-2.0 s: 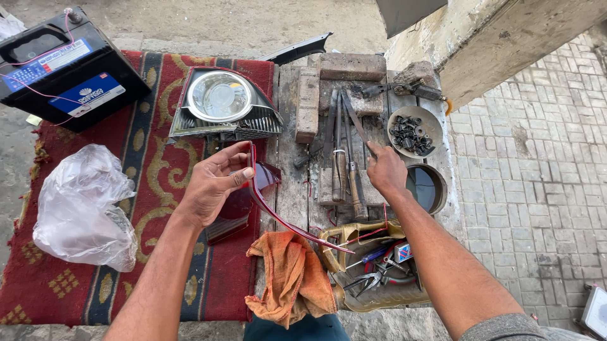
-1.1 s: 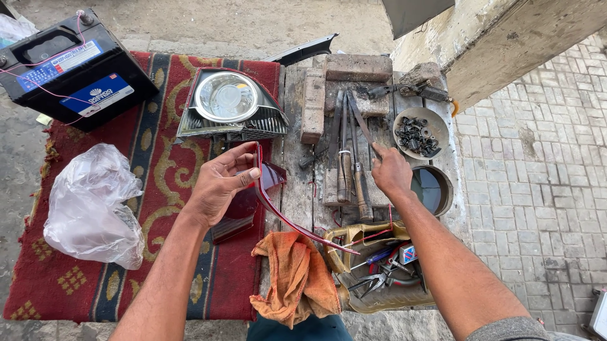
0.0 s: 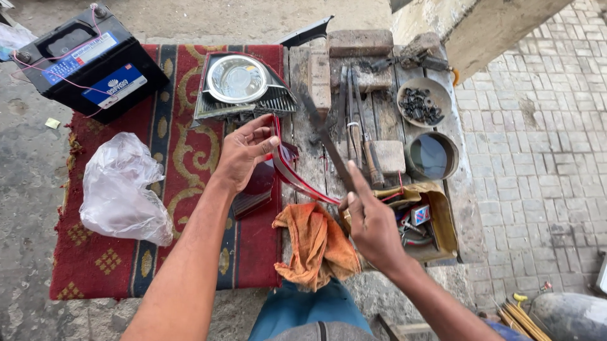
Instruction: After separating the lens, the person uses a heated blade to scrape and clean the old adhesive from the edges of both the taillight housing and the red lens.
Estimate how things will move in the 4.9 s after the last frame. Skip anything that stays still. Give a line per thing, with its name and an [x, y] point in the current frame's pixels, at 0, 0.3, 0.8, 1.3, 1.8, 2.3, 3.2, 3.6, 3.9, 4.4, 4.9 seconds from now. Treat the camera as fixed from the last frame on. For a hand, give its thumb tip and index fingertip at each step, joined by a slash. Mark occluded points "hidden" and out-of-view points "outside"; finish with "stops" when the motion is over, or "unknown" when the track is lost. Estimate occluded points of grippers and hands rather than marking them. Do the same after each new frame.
flat dark metal blade: [328, 142] [315, 181] [310, 191] [309, 184] [307, 185] [311, 184] [311, 192] [310, 191] [313, 194] stops
right hand: [355, 201]/[351, 165] [339, 238]/[339, 202] [337, 236]/[330, 200] [341, 237]/[333, 202] [336, 238]/[328, 199] [338, 240]/[328, 201] [339, 244]/[330, 204] [338, 244]/[328, 202] [340, 247]/[330, 206] [340, 246]/[330, 206] [346, 243]/[332, 202]

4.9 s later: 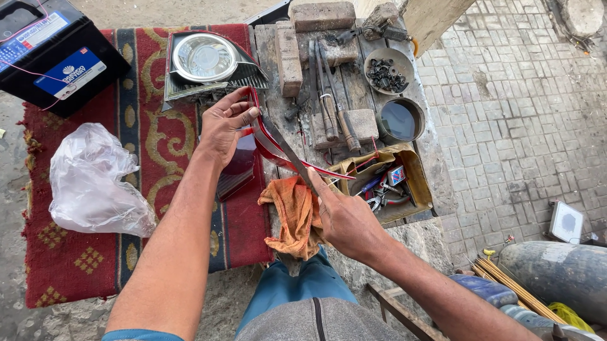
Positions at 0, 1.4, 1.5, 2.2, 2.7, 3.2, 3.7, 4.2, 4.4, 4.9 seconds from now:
red taillight lens: [271, 152] [272, 151] [269, 151] [280, 159] [278, 158] [276, 154] [272, 145] [266, 138] stops
flat dark metal blade: [289, 153] [358, 95] [356, 87] [339, 73] [338, 75] [350, 75] stops
left hand: [261, 109]/[248, 87] [254, 101]/[244, 87] [251, 100]/[241, 87] [247, 107]/[239, 92] [248, 104]/[241, 89] [249, 102]/[240, 87] [244, 100]/[233, 87] [242, 95]/[228, 78] [247, 102]/[228, 78] [251, 98]/[231, 78]
right hand: [326, 203]/[309, 167] [370, 127]/[363, 102] [368, 116]/[363, 93] [346, 109]/[351, 91] [348, 112]/[352, 95] [317, 129]/[313, 124] [307, 165]/[307, 159] [306, 154]/[302, 150] stops

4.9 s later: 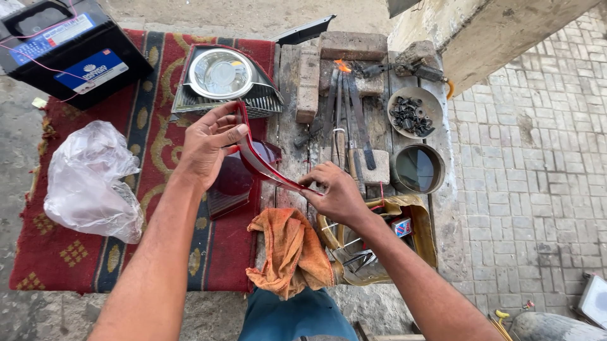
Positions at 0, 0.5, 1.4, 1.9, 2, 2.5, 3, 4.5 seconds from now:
flat dark metal blade: [361, 121] [357, 115] [355, 112] [356, 113] [357, 113] [359, 110] [324, 131] [274, 188]
right hand: [303, 192]/[303, 186] [362, 147]/[368, 141] [357, 149]/[366, 140] [359, 148]/[366, 142] [362, 147]/[367, 142] [361, 141]/[366, 139] [348, 177]/[344, 157] [319, 228]/[306, 201]

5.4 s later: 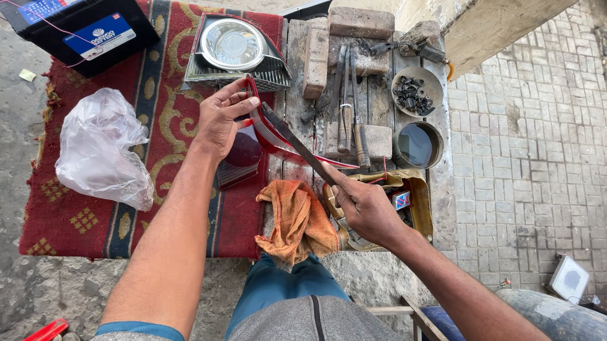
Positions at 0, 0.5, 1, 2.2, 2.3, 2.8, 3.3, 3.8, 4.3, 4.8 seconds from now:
flat dark metal blade: [298, 145] [303, 147] [307, 146] [307, 151] [307, 150] [305, 148] [309, 149] [312, 147] stops
right hand: [334, 186]/[321, 162] [339, 190]/[325, 166] [342, 191]/[326, 167] [347, 197]/[332, 171] [347, 195]/[331, 170] [346, 196]/[332, 170] [351, 193]/[336, 170] stops

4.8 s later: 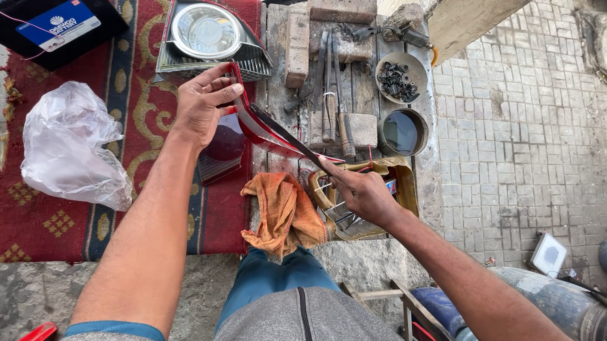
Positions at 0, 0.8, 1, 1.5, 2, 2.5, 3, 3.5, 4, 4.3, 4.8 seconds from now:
red taillight lens: [261, 134] [262, 134] [268, 138] [264, 137] [270, 139] [267, 144] [267, 146] [265, 146] [256, 129] [256, 110] [258, 139]
flat dark metal blade: [288, 138] [290, 139] [304, 138] [360, 70] [346, 66] stops
left hand: [247, 87]/[231, 62] [250, 88]/[235, 62] [257, 92]/[243, 63] [255, 100]/[238, 64] [262, 104]/[246, 69] [263, 111]/[247, 74] [260, 115]/[245, 79] [257, 115]/[241, 77] [265, 111]/[244, 74] [209, 84]/[221, 97] [209, 93]/[235, 106]
right hand: [337, 180]/[320, 158] [342, 182]/[320, 164] [353, 179]/[335, 158] [372, 110]/[364, 91] [307, 95]/[306, 86] [260, 100]/[259, 94] [266, 97]/[264, 93] [289, 116]/[287, 114] [264, 144]/[270, 143] [279, 140]/[280, 136] [286, 181]/[289, 177]

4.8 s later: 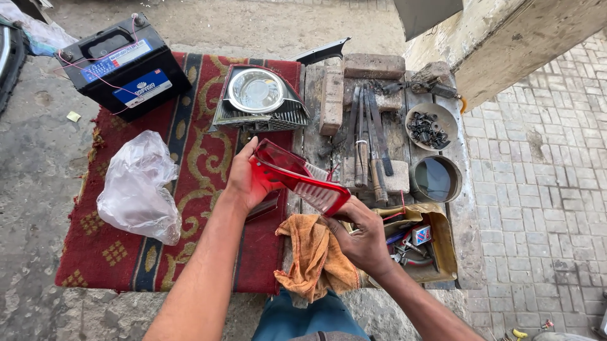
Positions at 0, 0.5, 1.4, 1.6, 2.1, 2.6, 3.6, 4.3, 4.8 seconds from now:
red taillight lens: [296, 178] [312, 184] [283, 182] [276, 184] [265, 188] [265, 184] [262, 174] stops
flat dark metal blade: [380, 132] [380, 132] [380, 132] [380, 132] [380, 132] [380, 132] [368, 114] [360, 108] [369, 102]
left hand: [256, 139]/[276, 149] [275, 143]/[282, 147] [256, 152]/[261, 141] [247, 156]/[253, 142] [231, 159]/[239, 141] [233, 155]/[241, 136] [234, 140]/[244, 122] [238, 146]/[247, 128] [241, 145]/[250, 130]
right hand: [320, 217]/[323, 213] [326, 220]/[327, 214] [317, 231]/[321, 221] [321, 235]/[325, 219] [349, 190]/[350, 185] [370, 151]/[373, 150] [380, 151]/[388, 138] [380, 154]/[385, 140] [377, 154]/[380, 142]

